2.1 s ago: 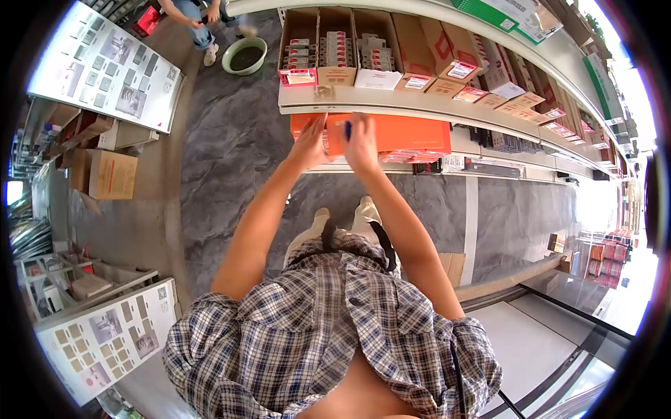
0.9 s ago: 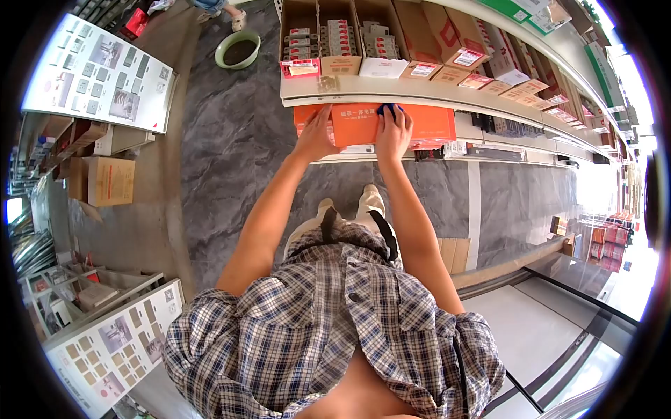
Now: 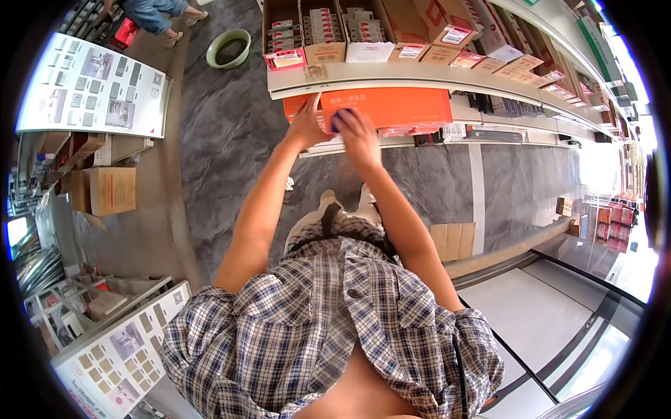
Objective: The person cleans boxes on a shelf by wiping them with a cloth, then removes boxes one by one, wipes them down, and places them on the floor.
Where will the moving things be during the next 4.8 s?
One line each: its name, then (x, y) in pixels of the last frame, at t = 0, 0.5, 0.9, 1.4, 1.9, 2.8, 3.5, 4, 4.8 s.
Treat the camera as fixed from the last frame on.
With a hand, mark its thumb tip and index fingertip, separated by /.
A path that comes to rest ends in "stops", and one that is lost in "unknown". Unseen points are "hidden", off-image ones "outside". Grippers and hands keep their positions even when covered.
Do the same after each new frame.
blue cloth: (341, 120) (381, 119) (376, 120) (377, 119) (407, 98) (415, 99) (359, 115) (431, 116) (450, 139)
long flat orange box: (375, 109) (372, 114) (376, 112) (380, 112) (380, 111) (382, 110) (385, 111) (385, 111) (391, 122)
left hand: (332, 134)/(317, 90) (332, 139)/(317, 96) (347, 142)/(351, 105) (353, 135)/(361, 99) (352, 132)/(351, 96) (355, 131)/(353, 94) (355, 127)/(354, 93) (357, 131)/(354, 94) (353, 150)/(351, 109)
right hand: (348, 133)/(341, 119) (384, 132)/(381, 107) (377, 129)/(372, 107) (380, 129)/(372, 111) (406, 109)/(407, 97) (415, 111)/(415, 95) (366, 133)/(358, 115) (428, 126)/(435, 111) (457, 138)/(457, 126)

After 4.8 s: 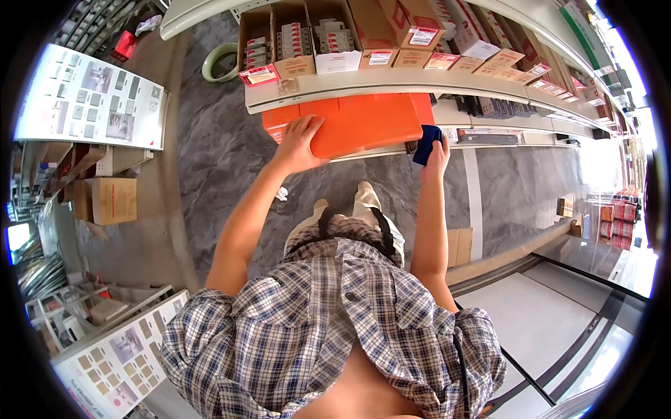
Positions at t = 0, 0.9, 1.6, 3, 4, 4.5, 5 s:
blue cloth: (427, 144) hidden (300, 122) (352, 110) (413, 99) (439, 145) (423, 148)
long flat orange box: (362, 130) (361, 117) (352, 110) (358, 106) (352, 106) (360, 123) (362, 115)
left hand: (325, 159)/(321, 119) (319, 151)/(317, 113) (307, 131)/(303, 111) (308, 127)/(302, 106) stops
right hand: (434, 142)/(434, 129) (393, 122)/(390, 109) (309, 126)/(305, 108) (362, 116)/(360, 100) (416, 107)/(415, 88) (436, 128)/(438, 108) (415, 139)/(428, 115)

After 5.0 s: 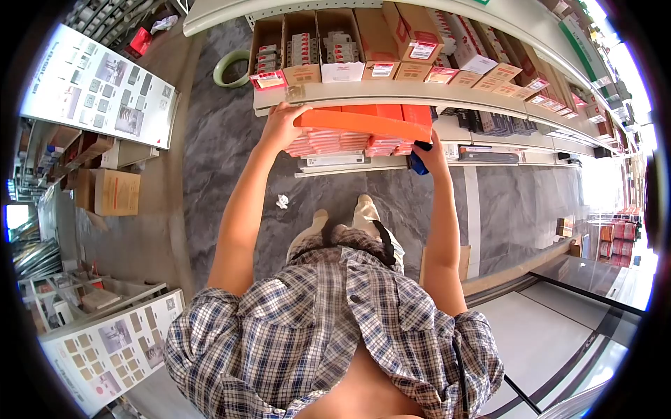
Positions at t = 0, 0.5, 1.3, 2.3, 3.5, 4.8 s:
blue cloth: (420, 158) (428, 184) (397, 160) (403, 181) (323, 163) (351, 167)
long flat orange box: (363, 124) (380, 146) (411, 148) (363, 148) (368, 139) (380, 140)
left hand: (309, 131)/(309, 108) (331, 143)/(336, 107) (385, 157)/(388, 136) (351, 157)/(338, 133) (319, 157)/(313, 137) (343, 172)/(331, 158)
right hand: (413, 149)/(426, 126) (415, 181)/(427, 150) (402, 173)/(396, 161) (405, 160)/(420, 132) (328, 165)/(317, 147) (357, 170)/(345, 158)

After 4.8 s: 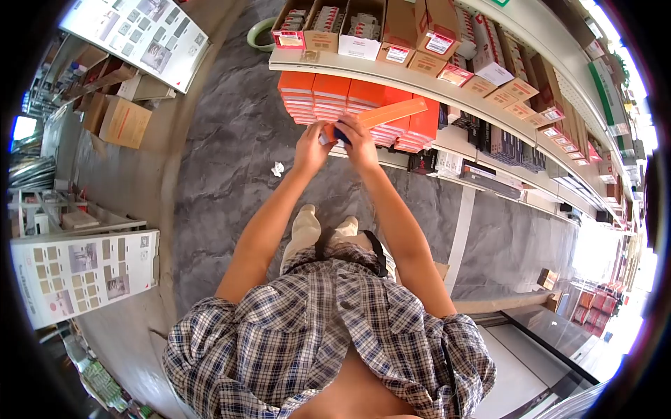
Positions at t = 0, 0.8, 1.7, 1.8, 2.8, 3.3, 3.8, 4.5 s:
blue cloth: (342, 135) (407, 112) (422, 141) (423, 139) (372, 125) (373, 126) (359, 116) (372, 116)
long flat orange box: (377, 117) (363, 124) (381, 134) (384, 131) (388, 110) (392, 111) (395, 112) (384, 117)
left hand: (334, 140)/(326, 122) (326, 148)/(317, 133) (340, 123)/(333, 112) (345, 119)/(337, 109) (353, 105)/(348, 99) (357, 138)/(352, 94) (357, 135)/(349, 98) (344, 143)/(336, 102)
right hand: (347, 141)/(338, 124) (405, 113)/(403, 101) (426, 134)/(430, 124) (427, 134)/(433, 124) (381, 135)/(373, 106) (382, 138)/(378, 109) (361, 127)/(360, 103) (379, 125)/(374, 103)

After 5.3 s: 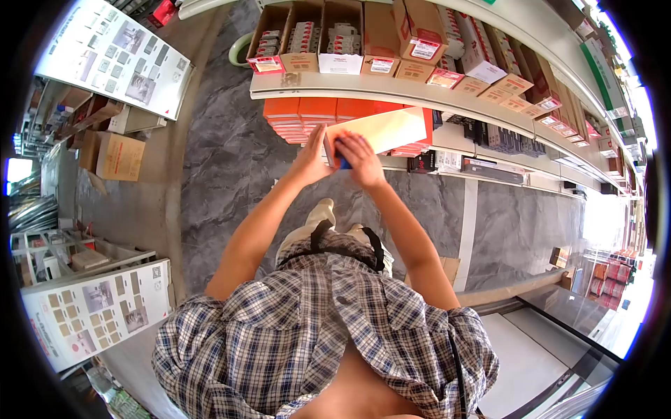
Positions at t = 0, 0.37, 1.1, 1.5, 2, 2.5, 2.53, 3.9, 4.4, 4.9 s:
blue cloth: (343, 157) (420, 135) (400, 157) (416, 163) (407, 200) (388, 231) (388, 232) (343, 253) (352, 235) (326, 240)
long flat orange box: (376, 133) (373, 135) (384, 143) (404, 153) (410, 180) (371, 211) (368, 216) (300, 272) (302, 260) (311, 226)
left hand: (337, 167)/(322, 124) (338, 165)/(324, 123) (336, 160)/(353, 146) (354, 173)/(382, 186) (395, 216)/(396, 177) (366, 235)/(355, 200) (362, 237)/(352, 202) (291, 269)/(299, 246) (301, 261)/(312, 241) (317, 239)/(304, 222)
right hand: (353, 158)/(344, 139) (417, 141)/(424, 124) (408, 127)/(395, 139) (415, 131)/(405, 138) (419, 176)/(406, 169) (382, 207)/(379, 211) (382, 209)/(377, 214) (322, 257)/(331, 248) (345, 235)/(343, 221) (323, 235)/(330, 219)

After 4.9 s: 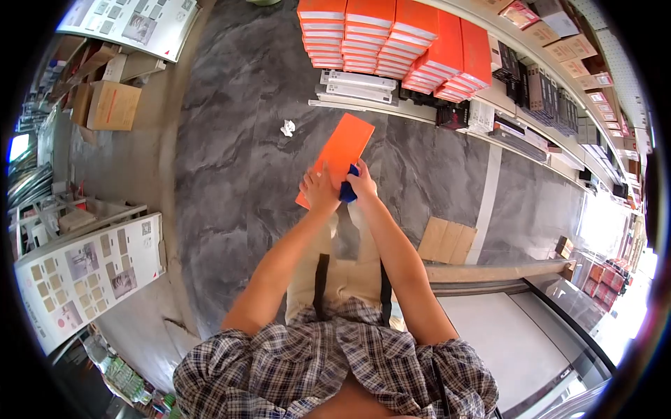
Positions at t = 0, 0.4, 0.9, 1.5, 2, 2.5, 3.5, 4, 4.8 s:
blue cloth: (349, 186) (343, 166) (340, 154) (349, 158) (357, 164) (404, 114) (426, 82) (437, 67) (472, 89)
long flat orange box: (338, 160) (335, 148) (333, 140) (335, 139) (342, 140) stops
long flat orange box: (417, 16) (417, 16) (417, 16) (417, 16) (417, 16) (417, 16) (417, 16) (433, 18) (478, 40)
left hand: (337, 184)/(322, 161) (339, 167)/(325, 153) (336, 155)/(325, 144) (340, 154)/(327, 143) (349, 143)/(346, 136) (391, 85)/(395, 73) (355, 21)/(364, 14) (436, 48)/(408, 17) (457, 74)/(450, 37)
right hand: (346, 179)/(355, 160) (341, 159)/(345, 147) (337, 147)/(338, 140) (346, 152)/(348, 146) (358, 154)/(361, 151) (415, 90)/(414, 90) (406, 21)/(445, 22) (437, 39)/(437, 47) (480, 70)/(474, 66)

